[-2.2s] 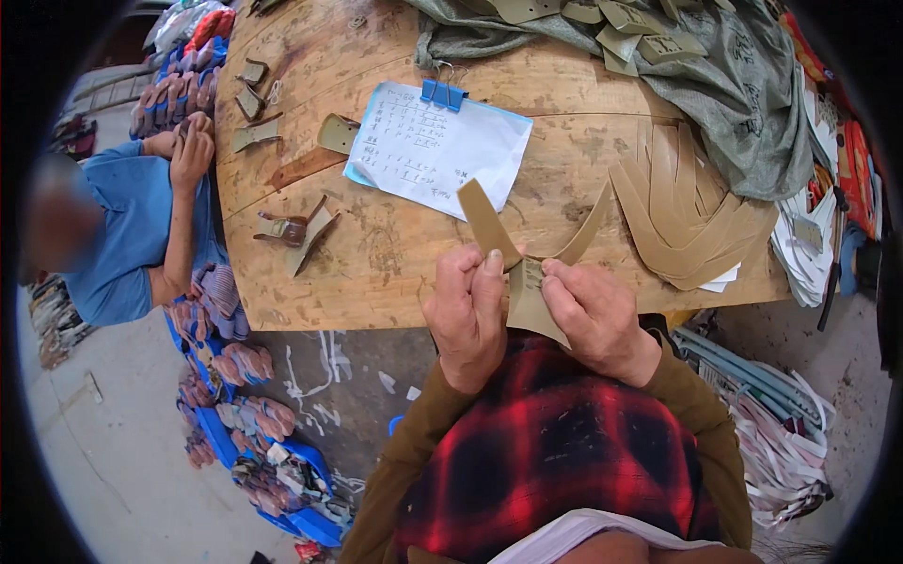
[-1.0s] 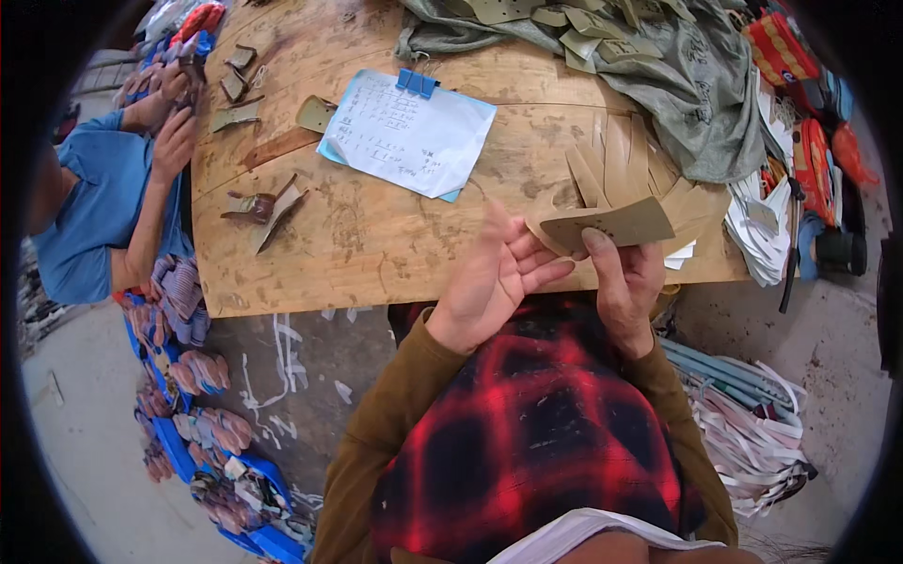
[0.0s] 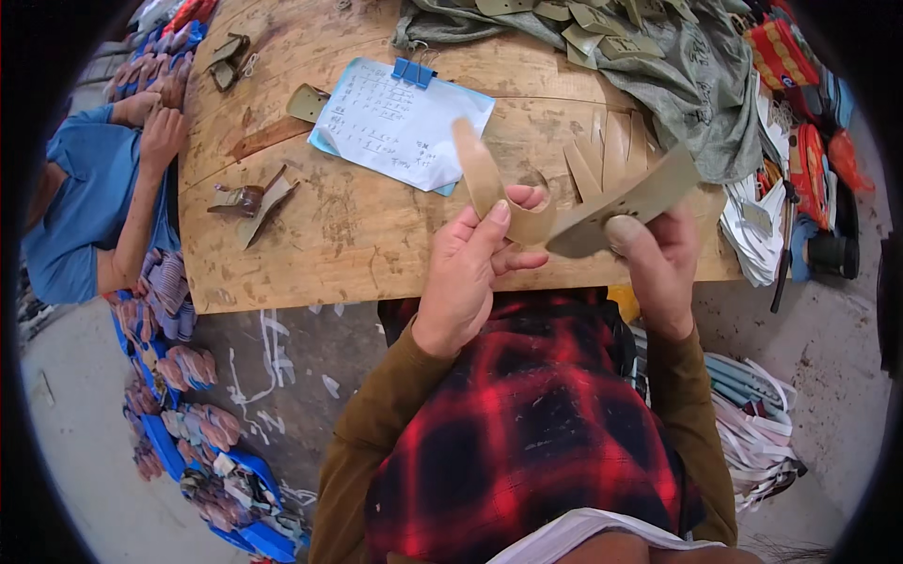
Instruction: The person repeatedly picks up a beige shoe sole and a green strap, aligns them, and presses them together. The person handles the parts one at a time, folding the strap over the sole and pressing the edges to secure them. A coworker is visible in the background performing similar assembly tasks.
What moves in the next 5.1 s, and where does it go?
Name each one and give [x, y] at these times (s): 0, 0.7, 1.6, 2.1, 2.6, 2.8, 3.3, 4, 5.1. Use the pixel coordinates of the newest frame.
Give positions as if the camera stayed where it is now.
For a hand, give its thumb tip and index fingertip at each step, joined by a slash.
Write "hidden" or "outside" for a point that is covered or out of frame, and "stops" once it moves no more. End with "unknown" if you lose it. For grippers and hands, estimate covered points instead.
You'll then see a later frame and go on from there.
olive green perforated piece: [624, 204] [571, 206] [576, 227] [546, 256] [535, 244] [535, 242] [531, 246] [546, 251] [539, 234]
left hand: [502, 205]/[528, 190] [491, 203]/[531, 192] [495, 202]/[539, 189] [494, 221]/[493, 224] [504, 238]/[518, 213] [497, 240]/[525, 214] [500, 229]/[530, 223] [536, 221]/[540, 220] [529, 243]/[544, 192]
right hand: [607, 225]/[607, 185] [555, 225]/[556, 190] [554, 243]/[564, 215] [560, 258]/[562, 241] [550, 259]/[550, 230] [546, 255]/[553, 232] [532, 271]/[530, 230] [543, 269]/[535, 223] [542, 256]/[534, 205]

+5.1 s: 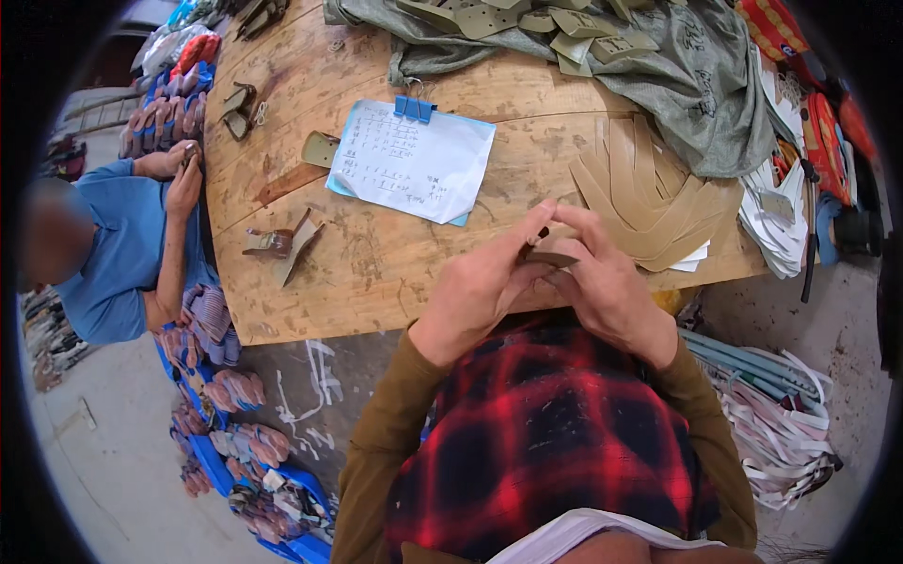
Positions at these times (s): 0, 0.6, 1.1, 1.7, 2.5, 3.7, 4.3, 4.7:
tan V-shaped strip: [533, 243] [547, 241] [556, 238] [546, 238] [530, 224] [496, 237] [525, 232] [305, 213]
olive green perforated piece: [547, 259] [518, 292] [538, 278] [532, 262] [510, 239] [489, 266] [530, 267] [295, 223]
left hand: [540, 268]/[547, 218] [527, 291]/[510, 269] [517, 280]/[522, 261] [524, 273]/[515, 251] [518, 253]/[507, 238] [476, 241]/[497, 254] [503, 247]/[529, 257] [281, 224]/[280, 219]
right hand: [554, 279]/[539, 233] [552, 245]/[535, 239] [553, 249]/[542, 247] [555, 235]/[535, 237] [571, 230]/[550, 219] [542, 236]/[532, 248] [533, 265]/[545, 258] [632, 249]/[639, 232]

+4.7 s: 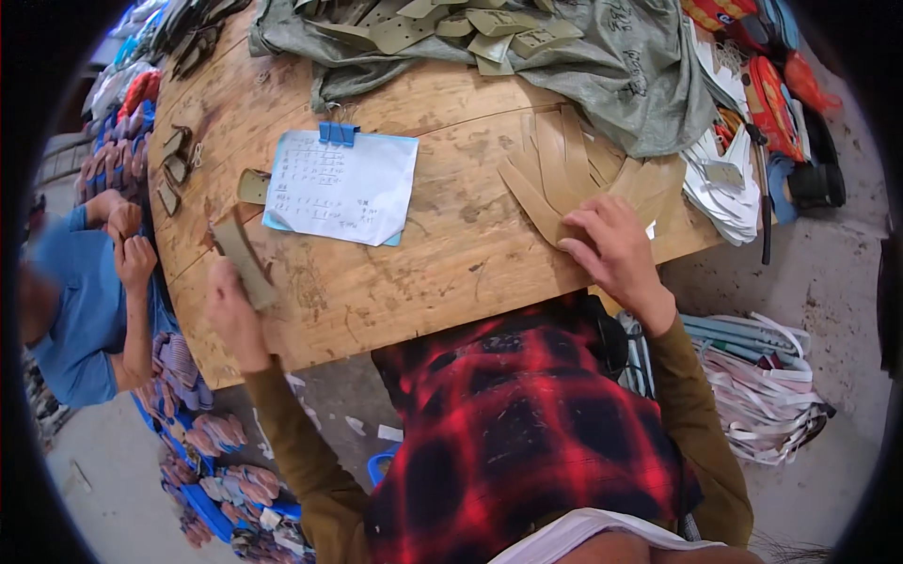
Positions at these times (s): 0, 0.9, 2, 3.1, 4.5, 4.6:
tan V-shaped strip: [251, 248] [195, 258] stops
olive green perforated piece: [243, 259] [188, 256] stops
tan V-shaped strip: [567, 237] [560, 242] [426, 255] [456, 256] [454, 271] [457, 269]
olive green perforated piece: hidden hidden [556, 10] [520, 238] [487, 294] [486, 288]
left hand: [228, 263]/[227, 257] [531, 232]/[527, 235] [375, 237]/[392, 227] [447, 241]/[490, 224] [448, 282]/[454, 264] [450, 282]/[459, 262]
right hand: [574, 242]/[578, 224] [580, 227]/[580, 217] [593, 40]/[591, 17] [515, 262]/[499, 215] [507, 296]/[498, 279] [503, 290]/[496, 274]

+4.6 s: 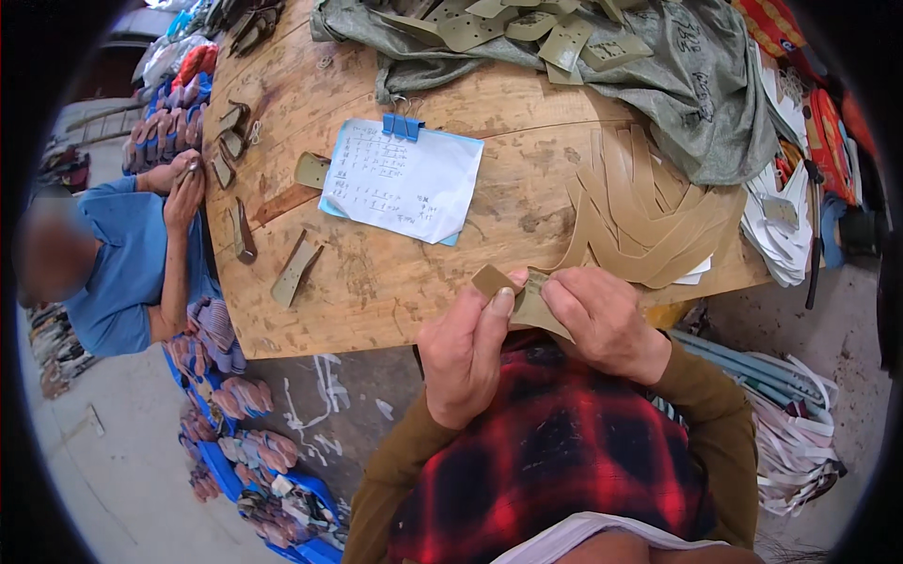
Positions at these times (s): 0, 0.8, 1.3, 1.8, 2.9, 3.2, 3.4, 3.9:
tan V-shaped strip: [511, 283] [502, 274] [501, 282] [505, 257] [505, 257] [516, 263] [517, 271] [525, 267]
olive green perforated piece: [536, 305] [525, 299] [526, 319] [526, 312] [492, 325] [495, 314] [498, 314] [512, 300]
left hand: [502, 295]/[513, 276] [461, 285]/[498, 270] [486, 316]/[500, 304] [516, 266]/[507, 281] [516, 325]/[476, 298] [508, 310]/[480, 293] [490, 299]/[482, 298] [495, 295]/[489, 284]
right hand: [552, 307]/[548, 291] [536, 317]/[528, 281] [525, 354]/[507, 308] [536, 342]/[516, 296] [514, 261]/[500, 266] [520, 274]/[506, 258] [518, 281]/[505, 264] [530, 272]/[521, 271]

